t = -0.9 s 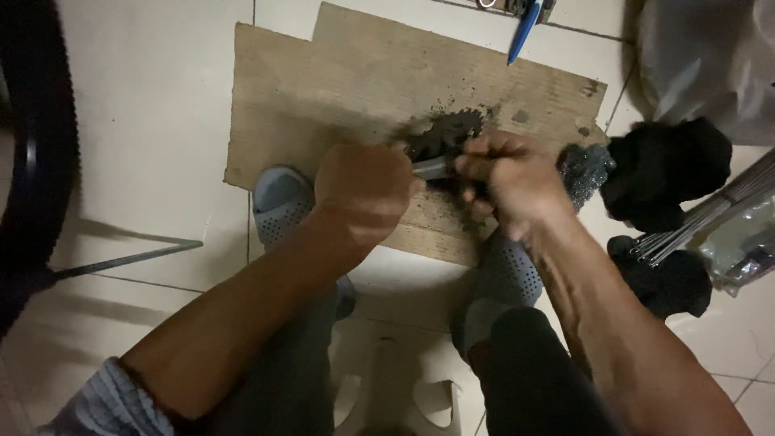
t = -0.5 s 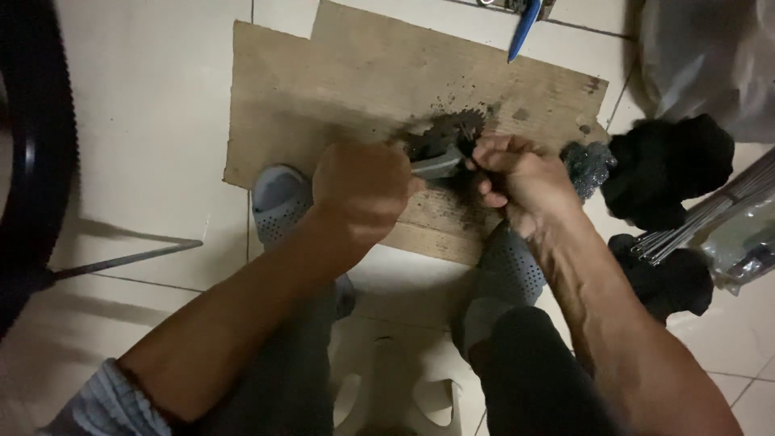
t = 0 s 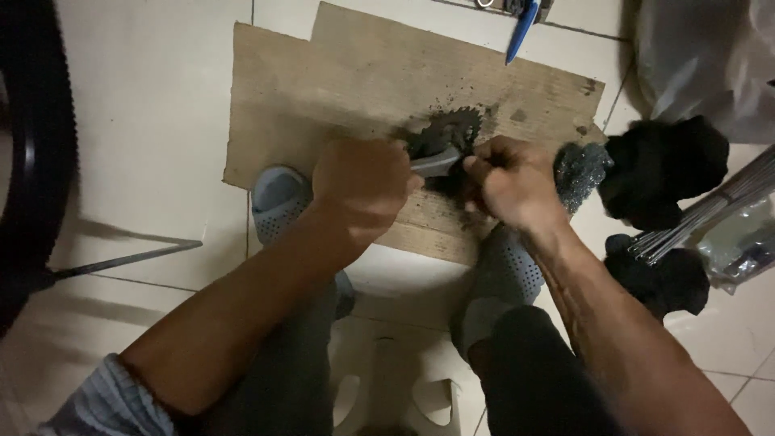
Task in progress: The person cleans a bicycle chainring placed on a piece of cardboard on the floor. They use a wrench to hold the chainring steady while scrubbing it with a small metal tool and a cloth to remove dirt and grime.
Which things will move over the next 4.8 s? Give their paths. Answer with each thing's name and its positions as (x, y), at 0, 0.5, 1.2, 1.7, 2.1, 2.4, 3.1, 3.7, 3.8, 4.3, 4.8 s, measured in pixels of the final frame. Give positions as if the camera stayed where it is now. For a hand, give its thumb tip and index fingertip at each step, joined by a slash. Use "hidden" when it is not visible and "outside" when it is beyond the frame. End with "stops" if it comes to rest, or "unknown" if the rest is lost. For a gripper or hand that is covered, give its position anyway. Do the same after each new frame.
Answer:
chainring with silver crank arm: (446, 148) (444, 146) (440, 148) (429, 156) (444, 172) (446, 172) (423, 158) (387, 117) (384, 118) (385, 112) (378, 111)
small metal tool with dark handle: hidden hidden hidden (496, 140) (511, 162) (517, 163) (527, 181) (527, 181) (527, 181) (527, 181) (543, 180)
left hand: (424, 171)/(397, 197) (413, 191)/(389, 203) (395, 204)/(380, 214) (395, 163)/(356, 148) (403, 182)/(374, 152) (406, 189)/(361, 147) (375, 187)/(356, 186) (359, 141)/(335, 155) (356, 142)/(331, 152) (342, 149)/(335, 175) (343, 149)/(324, 164)
right hand: (456, 163)/(464, 159) (481, 159)/(476, 149) (470, 181)/(464, 155) (500, 151)/(499, 140) (489, 183)/(497, 185) (494, 183)/(503, 185) (549, 187)/(573, 169) (580, 184)/(632, 164) (608, 188)/(657, 177) (597, 209)/(622, 190) (536, 196)/(547, 188)

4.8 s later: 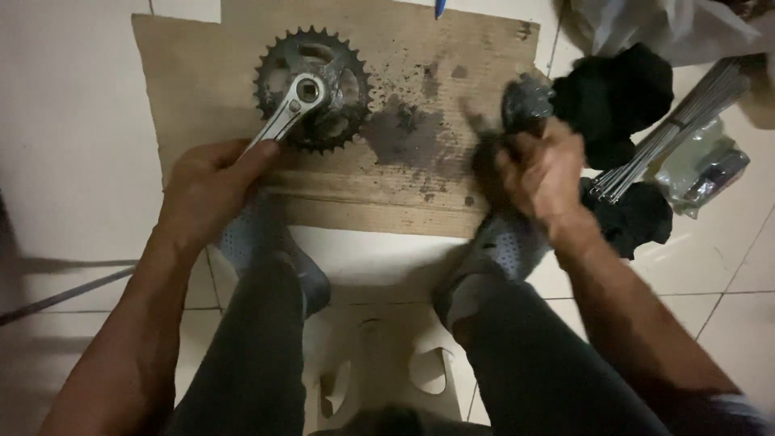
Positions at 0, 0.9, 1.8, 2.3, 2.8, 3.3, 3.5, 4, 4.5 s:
chainring with silver crank arm: (310, 93) (276, 92) (296, 122) (335, 120) (352, 118) (351, 115) (354, 118) (365, 120) (373, 126)
small metal tool with dark handle: (499, 139) (461, 56) stops
black cloth: (612, 101) (612, 101) (607, 95) (605, 101) (588, 148) (554, 166) (566, 177) (502, 174) (457, 144)
stained cardboard sheet: (339, 114) (333, 98) stops
left hand: (278, 141)/(267, 159) (248, 143)/(242, 175) (263, 170)/(269, 175) (303, 181)/(246, 196) (318, 177)/(315, 178) (320, 169)/(311, 157) (322, 172)/(312, 160) (317, 163)/(317, 161) (333, 170)/(325, 176)
right hand: (497, 157)/(506, 147) (461, 213)/(450, 173) (547, 137)/(593, 86) (571, 114)/(611, 71) (568, 150)/(601, 130) (536, 160)/(567, 125) (562, 166)/(607, 124) (485, 184)/(503, 132) (451, 163)/(447, 106)

